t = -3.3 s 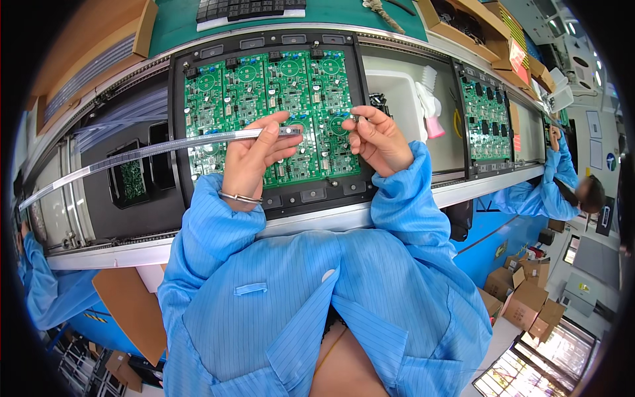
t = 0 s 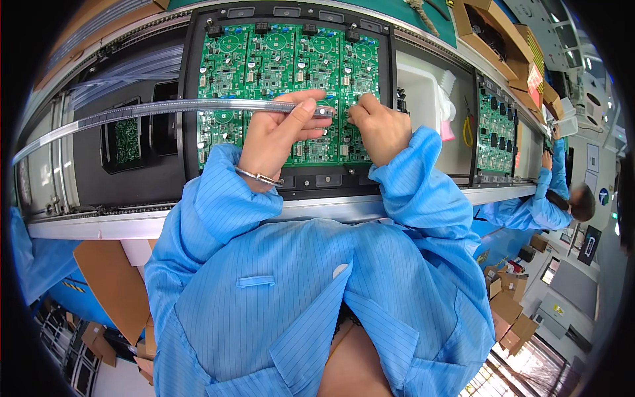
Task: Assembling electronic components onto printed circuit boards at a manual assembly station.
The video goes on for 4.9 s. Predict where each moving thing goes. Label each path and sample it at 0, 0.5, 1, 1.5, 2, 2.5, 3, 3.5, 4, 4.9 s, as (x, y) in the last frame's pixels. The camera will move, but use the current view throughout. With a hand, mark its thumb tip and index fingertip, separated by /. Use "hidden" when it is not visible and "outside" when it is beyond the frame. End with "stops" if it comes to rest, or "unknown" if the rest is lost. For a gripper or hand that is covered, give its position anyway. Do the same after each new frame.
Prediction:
long clear plastic component tube: (164, 106) (163, 108) (162, 100) (142, 110) (134, 102) (132, 103) (130, 105) (127, 106) (123, 113) (116, 100)
small dark electronic component: (329, 112) (325, 113) (327, 118) (328, 115) (308, 115) (302, 113) (302, 113) (303, 113) hidden hidden
small dark electronic component: hidden hidden hidden hidden hidden hidden hidden hidden (265, 95) (281, 107)
left hand: (312, 104)/(320, 97) (312, 107)/(318, 98) (310, 108)/(320, 100) (276, 87)/(289, 80) (257, 83)/(267, 75) unknown
right hand: (361, 118)/(360, 117) (359, 131)/(352, 119) (336, 128)/(336, 112) (336, 118)/(338, 111) (321, 116)/(321, 112) (312, 115)/(311, 111) (314, 113)/(312, 110) (315, 115)/(312, 109) (315, 127)/(304, 111) (285, 117)/(282, 106)

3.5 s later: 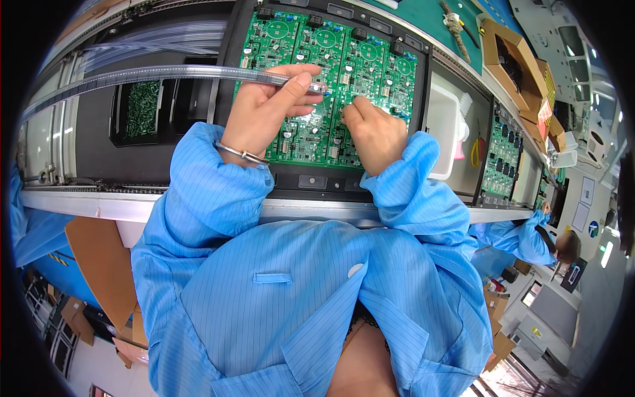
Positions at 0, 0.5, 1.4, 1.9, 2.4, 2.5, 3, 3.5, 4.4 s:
long clear plastic component tube: (164, 72) (158, 79) (152, 63) (133, 78) (133, 78) (133, 78) (164, 80) (164, 78) (141, 76)
small dark electronic component: hidden (319, 93) (329, 107) (319, 104) (296, 108) (297, 110) hidden hidden (302, 110)
left hand: (307, 78)/(313, 72) (312, 86)/(315, 78) (280, 92)/(293, 88) (254, 70)/(265, 66) unknown
right hand: (353, 120)/(353, 114) (354, 132)/(348, 115) (331, 118)/(332, 107) (332, 107)/(333, 100) (306, 111)/(307, 106) (306, 112)/(305, 108) (294, 115)/(294, 110) (290, 117)/(289, 111) (314, 109)/(313, 106)

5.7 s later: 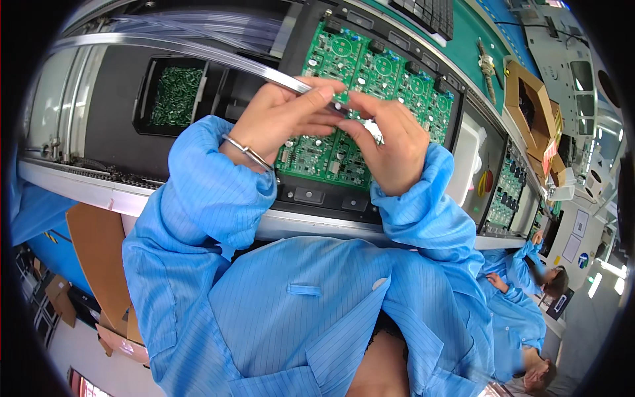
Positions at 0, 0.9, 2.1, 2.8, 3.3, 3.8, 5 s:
long clear plastic component tube: (189, 48) outside hidden hidden hidden hidden hidden
small dark electronic component: (346, 112) (369, 121) (332, 120) (310, 115) stops
left hand: (334, 93)/(342, 90) (348, 30)/(360, 48) (274, 70)/(276, 68) (282, 105)/(277, 100) (281, 104)/(277, 99) (283, 103)/(278, 99) (292, 110)/(282, 75)
right hand: (360, 127)/(360, 105) (374, 127)/(376, 115) (341, 125)/(341, 117) (319, 121)/(322, 116) (321, 117)/(324, 115) (323, 115)/(327, 114) (326, 122)/(327, 114)

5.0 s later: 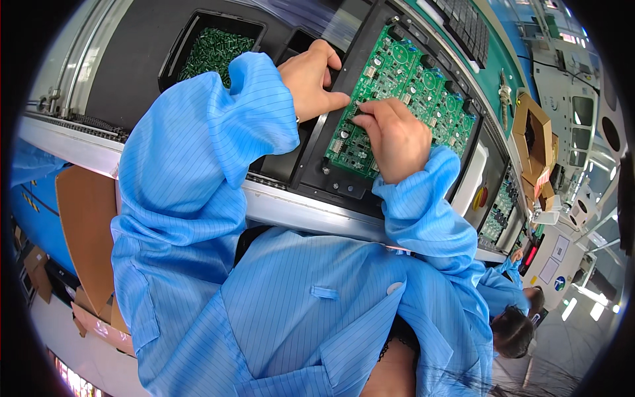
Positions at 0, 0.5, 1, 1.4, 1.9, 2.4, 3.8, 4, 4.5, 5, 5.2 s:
left hand: (338, 101)/(335, 64) (321, 94)/(324, 42) (287, 59)/(280, 19) (307, 71)/(298, 24) (322, 118)/(348, 106) (321, 120)/(346, 101) (328, 44)/(355, 26) (316, 24)/(335, 7) (314, 22)/(330, 6) (363, 63)/(384, 40) (384, 80)/(408, 60)
right hand: (370, 119)/(373, 112) (400, 191)/(407, 184) (432, 222)/(443, 221) (432, 222)/(445, 216) (432, 175)/(442, 164) (429, 175)/(439, 164) (423, 119)/(436, 105) (417, 103)/(432, 95) (418, 108)/(426, 100) (436, 126)/(457, 103) (426, 121)/(448, 95)

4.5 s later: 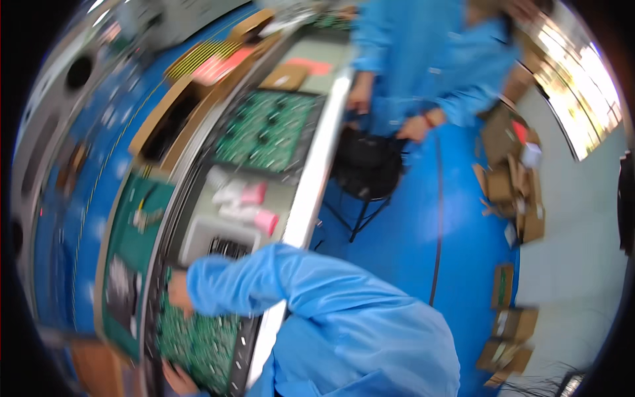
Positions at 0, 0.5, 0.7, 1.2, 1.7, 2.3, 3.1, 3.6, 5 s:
left hand: (174, 361)/(163, 353) (181, 357)/(165, 347) (183, 346)/(166, 335) (184, 346)/(168, 331) (192, 393)/(190, 374) (157, 396)/outside (177, 333)/(192, 348) (192, 318)/(207, 331) (171, 370)/(196, 376)
right hand: (190, 310)/(185, 295) (192, 305)/(169, 292) (192, 314)/(168, 303) (192, 316)/(175, 306) (208, 225)/(204, 218) (198, 241)/(191, 233) (195, 244)/(189, 237) stops

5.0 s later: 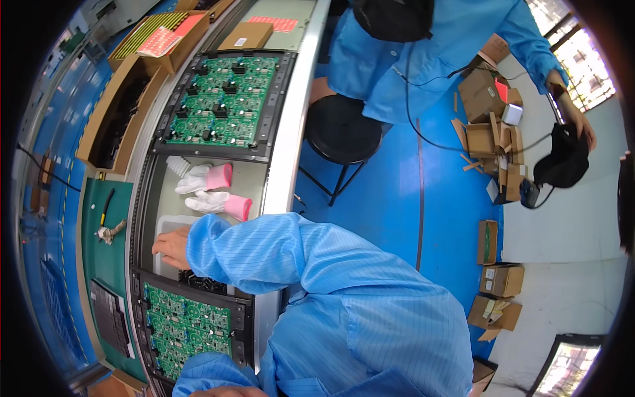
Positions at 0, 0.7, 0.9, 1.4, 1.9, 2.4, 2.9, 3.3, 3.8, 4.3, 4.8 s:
left hand: outside outside/(248, 368) (299, 373)/(299, 343) (310, 303)/(313, 291) (320, 296)/(291, 281) (290, 300)/(284, 297) (296, 294)/(290, 295) (299, 311)/(297, 292) (262, 371)/(250, 354) outside (156, 373)/(147, 370)
right hand: (167, 257)/(158, 253) (159, 262)/(152, 256) (155, 266)/(148, 260) (163, 264)/(153, 261) (170, 264)/(158, 262) (178, 272)/(169, 268) (190, 270)/(182, 269) (188, 261)/(180, 259) (206, 270)/(194, 271) (207, 270)/(197, 272) (134, 297)/(127, 298)

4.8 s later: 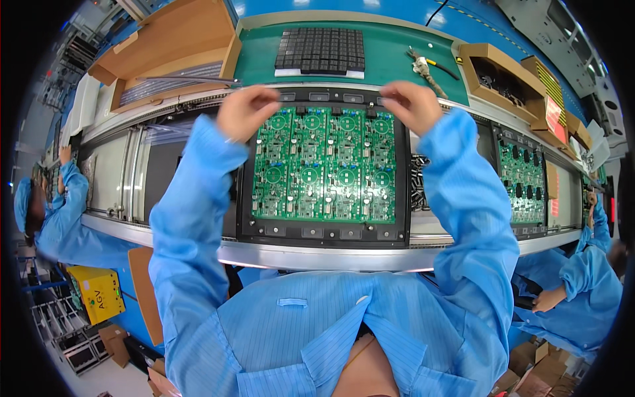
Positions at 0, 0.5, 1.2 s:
black rectangular relay: hidden (308, 68) (311, 158)
black rectangular relay: hidden (345, 66) (375, 164)
left hand: (274, 108)/(275, 95) (300, 73)/(306, 62) (303, 165)/(313, 153)
right hand: (389, 105)/(384, 94) (348, 73)/(349, 65) (380, 167)/(377, 157)

